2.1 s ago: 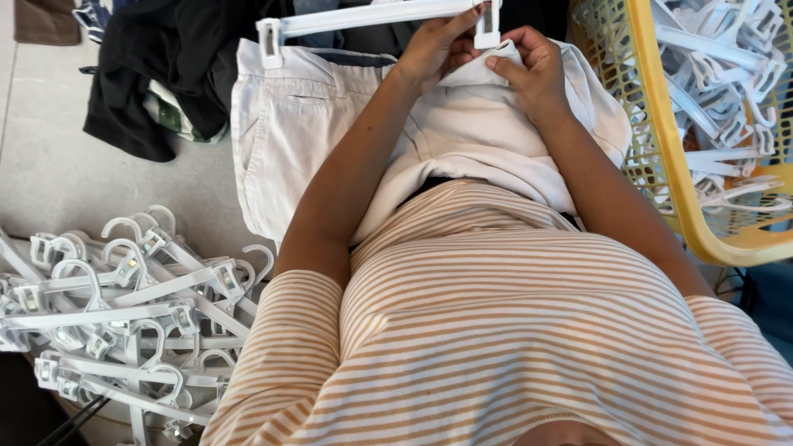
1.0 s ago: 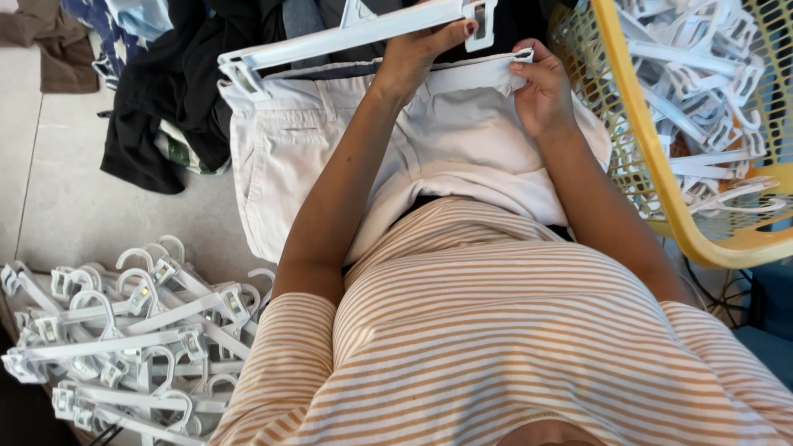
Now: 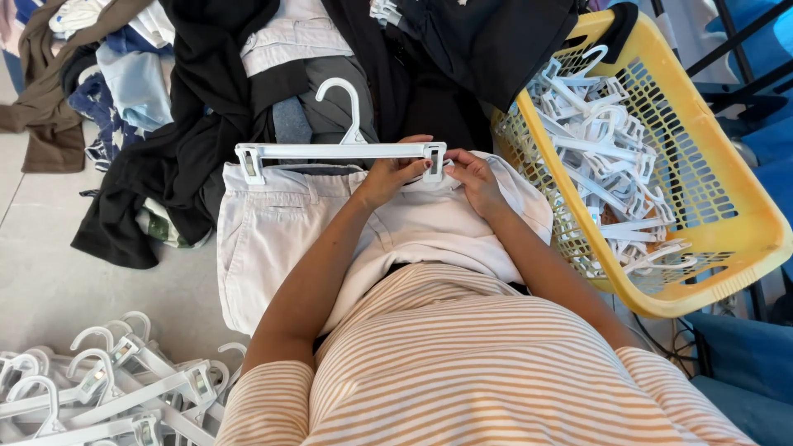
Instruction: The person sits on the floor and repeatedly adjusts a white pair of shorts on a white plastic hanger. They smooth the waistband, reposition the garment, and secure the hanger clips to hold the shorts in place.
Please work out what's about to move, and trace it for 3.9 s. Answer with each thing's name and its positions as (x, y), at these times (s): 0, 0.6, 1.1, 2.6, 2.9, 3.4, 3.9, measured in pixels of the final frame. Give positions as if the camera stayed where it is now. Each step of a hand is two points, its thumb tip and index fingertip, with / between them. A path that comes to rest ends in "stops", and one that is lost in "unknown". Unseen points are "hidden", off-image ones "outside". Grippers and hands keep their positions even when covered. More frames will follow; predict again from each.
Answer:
white plastic clip hanger: (343, 151) (346, 153) (327, 127) (338, 137) (334, 140) (335, 147) (377, 139)
left hand: (429, 165)/(430, 141) (422, 192)/(421, 187) (421, 167)/(423, 167) (421, 172)/(421, 171) (422, 173)/(421, 172) (423, 175)/(422, 172) (428, 172)/(423, 174)
right hand: (443, 168)/(439, 157) (432, 170)/(435, 173) (415, 136)/(405, 117) (421, 144)/(415, 136) (417, 153)/(413, 135) (416, 154)/(417, 153) (432, 115)/(420, 128)

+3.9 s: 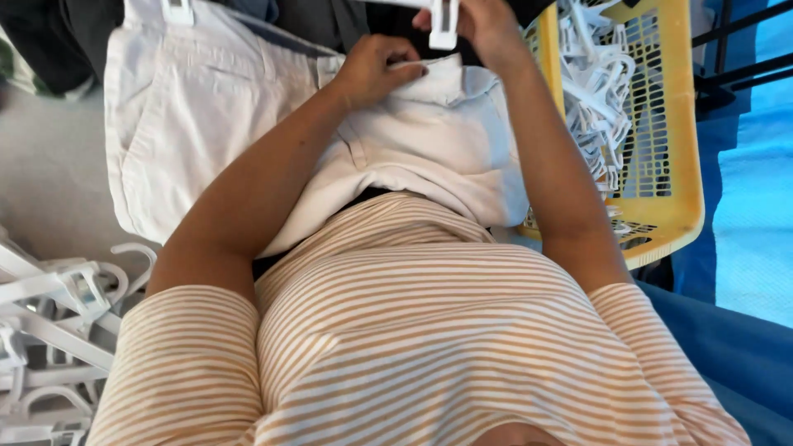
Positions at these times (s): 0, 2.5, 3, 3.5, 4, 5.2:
white shorts: (332, 136) (335, 140) (339, 144) (337, 142) (346, 130) (363, 132)
white plastic clip hanger: (372, 1) hidden hidden hidden (388, 18) (325, 6)
left hand: (424, 69)/(416, 72) (434, 65)/(424, 61) (427, 60)/(422, 64) (427, 64)/(432, 59) (441, 70)/(440, 60) (423, 76)/(423, 57)

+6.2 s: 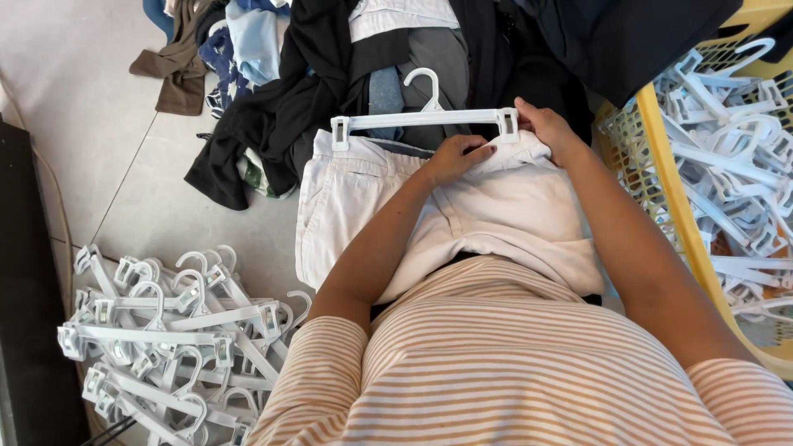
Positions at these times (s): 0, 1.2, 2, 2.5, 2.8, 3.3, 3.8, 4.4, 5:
right hand: (512, 100)/(504, 122) (511, 110)/(510, 130) (512, 110)/(512, 131) (511, 111)/(513, 131) (511, 111)/(514, 133) (510, 108)/(515, 134) (520, 114)/(517, 127) (514, 108)/(502, 134) (520, 109)/(504, 138)

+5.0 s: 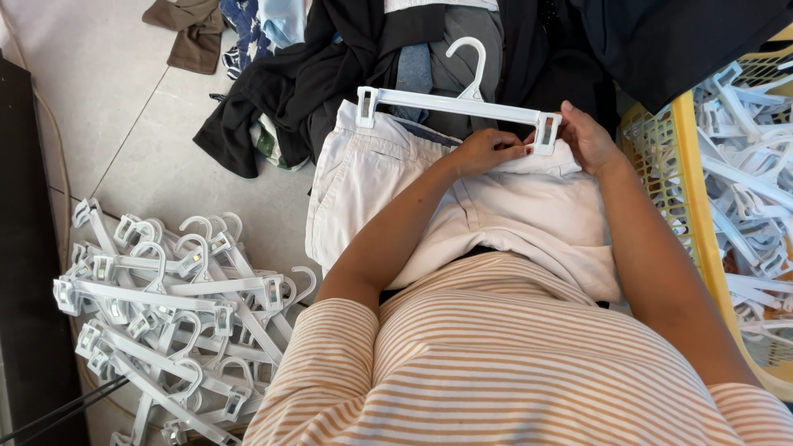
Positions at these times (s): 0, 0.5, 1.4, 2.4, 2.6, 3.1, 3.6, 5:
left hand: (527, 148)/(526, 156) (527, 147)/(524, 157) (527, 147)/(524, 156) (529, 151)/(531, 154) (530, 148)/(531, 154) (534, 146)/(534, 150) (536, 146)/(539, 153) (548, 149)/(524, 158)

